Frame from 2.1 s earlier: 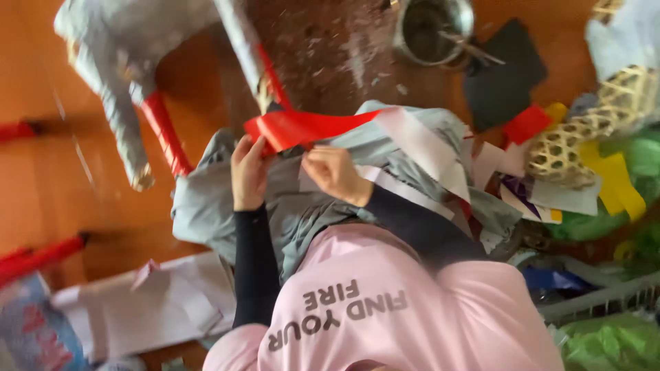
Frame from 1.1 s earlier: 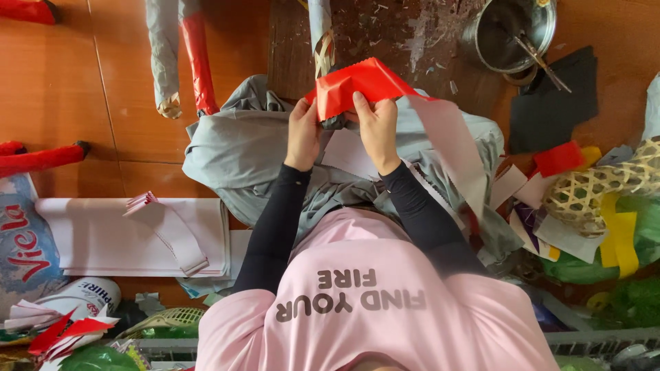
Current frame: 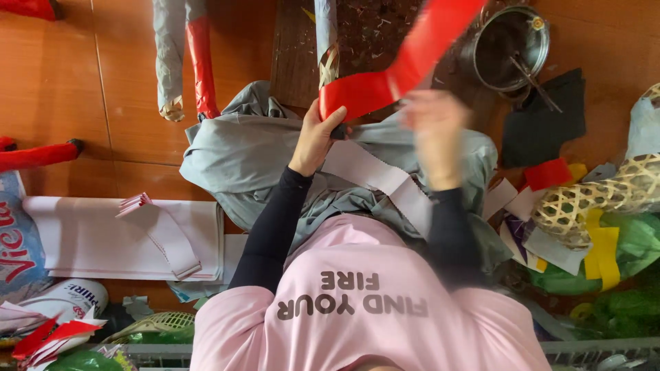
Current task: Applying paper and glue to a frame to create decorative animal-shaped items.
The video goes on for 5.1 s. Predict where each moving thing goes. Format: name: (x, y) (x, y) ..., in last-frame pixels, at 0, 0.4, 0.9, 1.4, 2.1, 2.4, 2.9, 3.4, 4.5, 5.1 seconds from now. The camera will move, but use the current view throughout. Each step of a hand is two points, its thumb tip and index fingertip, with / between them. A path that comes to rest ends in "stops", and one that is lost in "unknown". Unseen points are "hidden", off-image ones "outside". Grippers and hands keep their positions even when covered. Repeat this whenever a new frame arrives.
paper-covered bamboo animal frame: (242, 21) (246, 20) (251, 17) (242, 7) outside (245, 4) outside outside outside outside
red paper strip with white back: (402, 72) (351, 29) (354, 45) (323, 86) (368, 66) (374, 60) (359, 75) (323, 55) (340, 62) (332, 76)
left hand: (342, 108)/(340, 95) (324, 104)/(330, 87) (329, 108)/(299, 79) (316, 10)/(319, 6) (341, 92)/(333, 78) (340, 96)/(330, 83) (330, 90)/(283, 58) (383, 5)/outside (338, 84)/(326, 71) (345, 93)/(316, 58)
right hand: (416, 103)/(411, 96) (329, 90)/(351, 64) (325, 82)/(315, 77) (316, 98)/(330, 63) (359, 78)/(349, 77) (343, 84)/(343, 90) (328, 60)/(322, 68) (326, 87)/(330, 67) (345, 77)/(344, 69) (333, 47)/(323, 55)

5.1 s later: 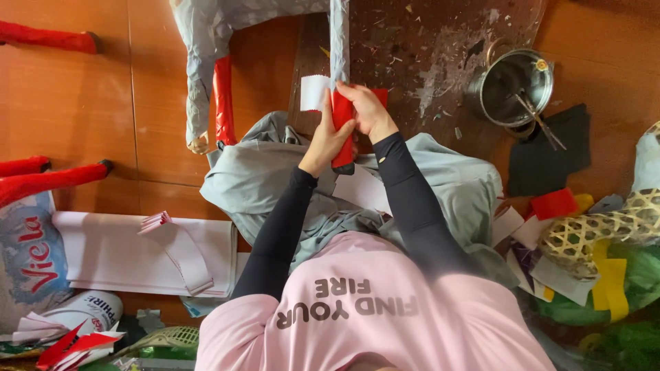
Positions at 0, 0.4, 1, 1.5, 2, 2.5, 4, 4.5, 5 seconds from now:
paper-covered bamboo animal frame: (263, 12) (270, 7) (267, 6) (260, 9) (257, 8) (250, 3) outside (253, 6) (243, 6)
red paper strip with white back: (340, 106) (316, 83) (367, 70) (345, 80) (339, 100) (336, 130) (332, 97) (326, 94) (324, 103)
thin wooden glue stick: (538, 122) (538, 122) (538, 122) (538, 122) (538, 122) (538, 122) (538, 122) (547, 113) (475, 120)
left hand: (352, 121)/(326, 90) (309, 59)/(263, 35) (335, 73)/(313, 54) (346, 91)/(328, 77) (351, 105)/(330, 75) (349, 18)/outside (323, 38)/(324, 19) (314, 25)/(316, 13) (315, 24)/(315, 15)
right hand: (341, 81)/(332, 88) (342, 89)/(334, 87) (361, 84)/(353, 91) (355, 101)/(352, 104) (337, 65)/(329, 66) (339, 80)/(340, 78) (447, 95)/(451, 84) (546, 114)/(536, 120) (448, 130)/(449, 122)

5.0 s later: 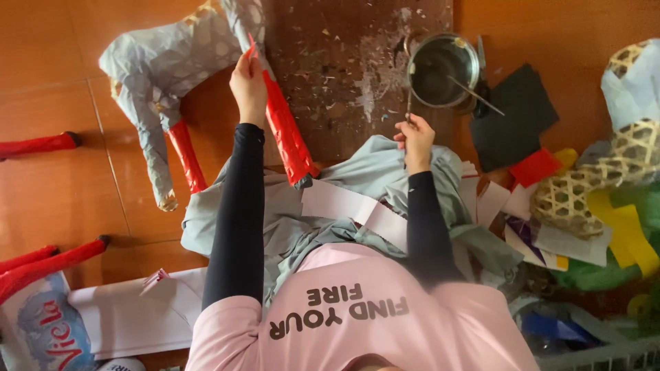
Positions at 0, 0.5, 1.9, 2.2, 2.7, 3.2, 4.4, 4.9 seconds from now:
paper-covered bamboo animal frame: (186, 57) (189, 51) (185, 42) (185, 42) (178, 38) (183, 35) (179, 38) (181, 47)
red paper strip with white back: (280, 124) (289, 120) (289, 117) (285, 114) (285, 119) (286, 116) (283, 103) (281, 113)
thin wooden glue stick: (409, 103) (342, 89) (474, 114) stops
left hand: (253, 57)/(252, 49) (253, 60)/(247, 37) (259, 44)/(258, 30) (245, 42)/(254, 31) (275, 65)/(265, 57) (276, 68)/(237, 57) (157, 199)/(153, 195) (147, 197)/(158, 184)
right hand: (403, 122)/(403, 114) (364, 111)/(359, 99) (363, 82)/(351, 84) (276, 64)/(275, 72) (285, 67)/(281, 66) (258, 47)/(274, 53) (264, 44)/(255, 46) (269, 91)/(264, 80)

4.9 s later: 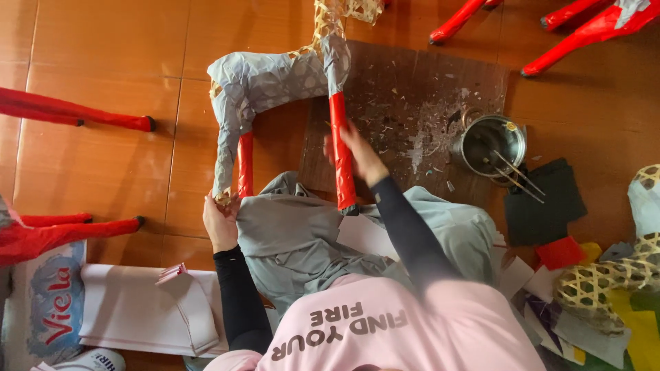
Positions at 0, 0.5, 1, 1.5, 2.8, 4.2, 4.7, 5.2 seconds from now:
paper-covered bamboo animal frame: (278, 80) (292, 83) (302, 74) (343, 125) (331, 84) (337, 63) stops
red paper strip with white back: (341, 149) (353, 132) (376, 106) (460, 92) stops
dark gray paper sheet: (544, 203) (544, 203) (544, 203) (544, 203) (544, 203) (530, 208) (491, 199) (406, 194)
left hand: (207, 196)/(218, 187) (206, 174)/(219, 168) (230, 162)/(242, 158) (322, 179)/(331, 171) (333, 165)/(315, 146) (314, 191)/(312, 190) (344, 207)/(343, 209) (345, 199)/(349, 186)
right hand: (340, 129)/(336, 119) (366, 161)/(351, 153) (414, 128)/(389, 119) (455, 158)/(469, 151) (339, 183)/(337, 158) (507, 223)/(515, 224) (445, 210)/(447, 216) (402, 204)/(401, 213)

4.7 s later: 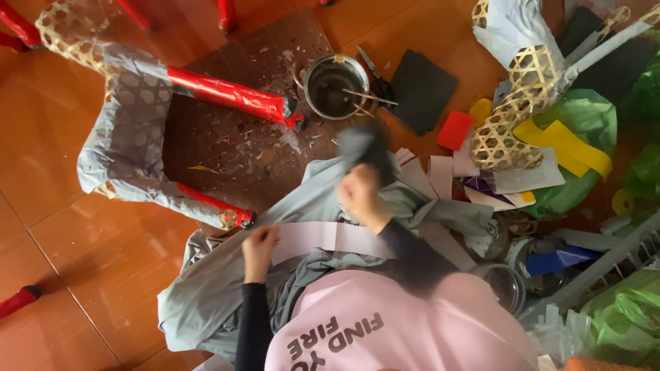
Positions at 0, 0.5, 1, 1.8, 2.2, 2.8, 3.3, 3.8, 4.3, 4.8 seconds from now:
paper-covered bamboo animal frame: (134, 124) (134, 124) (134, 124) (134, 124) (134, 124) (134, 124) (134, 124) (134, 124) (134, 124) (165, 176)
dark gray paper sheet: (366, 153) (300, 196) (285, 210) (288, 208) (288, 205) (294, 174) (266, 214) (243, 209) (234, 208) (233, 214)
left hand: (274, 228)/(276, 229) (265, 225)/(262, 210) (270, 223)/(277, 206) (275, 224)/(265, 208) (269, 227)/(256, 213) (267, 223)/(265, 208) (261, 232)/(271, 222) (242, 226)/(252, 210) (248, 218)/(249, 203) (246, 206)/(250, 195)
right hand: (347, 180)/(352, 184) (313, 196)/(318, 204) (304, 207)/(296, 208) (319, 177)/(307, 185) (317, 192)/(319, 194) (302, 199)/(307, 196) (291, 198)/(294, 179) (292, 189)/(274, 174) (240, 201)/(243, 196) (242, 200)/(245, 194)

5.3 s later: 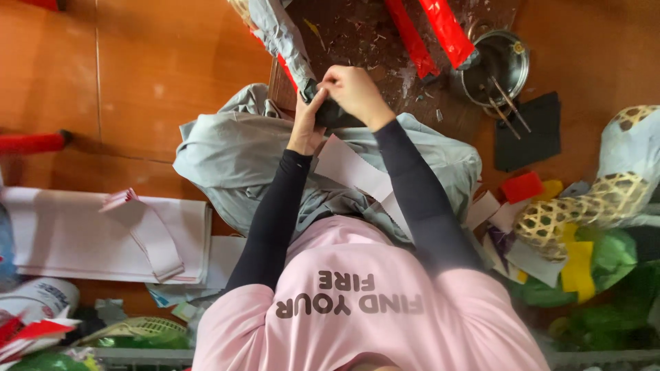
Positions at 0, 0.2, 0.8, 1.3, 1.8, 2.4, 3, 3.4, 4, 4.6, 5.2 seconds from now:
paper-covered bamboo animal frame: (284, 26) (286, 38) (298, 43) (293, 43) (271, 5) outside outside outside outside (301, 37) (310, 51)
red paper strip with white back: (371, 180) (371, 180) (371, 180) (371, 180) (366, 175) (427, 152) (495, 127) (484, 139) (419, 116) (394, 107) (375, 98)
dark gray paper sheet: (328, 106) (344, 99) (338, 95) (327, 100) (317, 107) (297, 109) (297, 113) (299, 110) (300, 111) hidden hidden
left hand: (322, 90)/(318, 80) (327, 90)/(315, 74) (334, 87)/(325, 70) (325, 85)/(328, 83) (317, 84)/(319, 84) (295, 82)/(303, 79) (294, 88)/(303, 85) (291, 80)/(305, 82) (293, 83)/(312, 73) (269, 100)/(298, 98) (310, 104)/(312, 96)
right hand: (321, 86)/(326, 84) (406, 70)/(397, 68) (340, 86)/(346, 86) (324, 81)/(324, 79) (357, 160)/(362, 133) (433, 110)/(434, 110) (466, 61)/(469, 61) (455, 68)/(459, 56) (311, 100)/(291, 88) (331, 121)/(308, 107) (364, 96)/(361, 106)

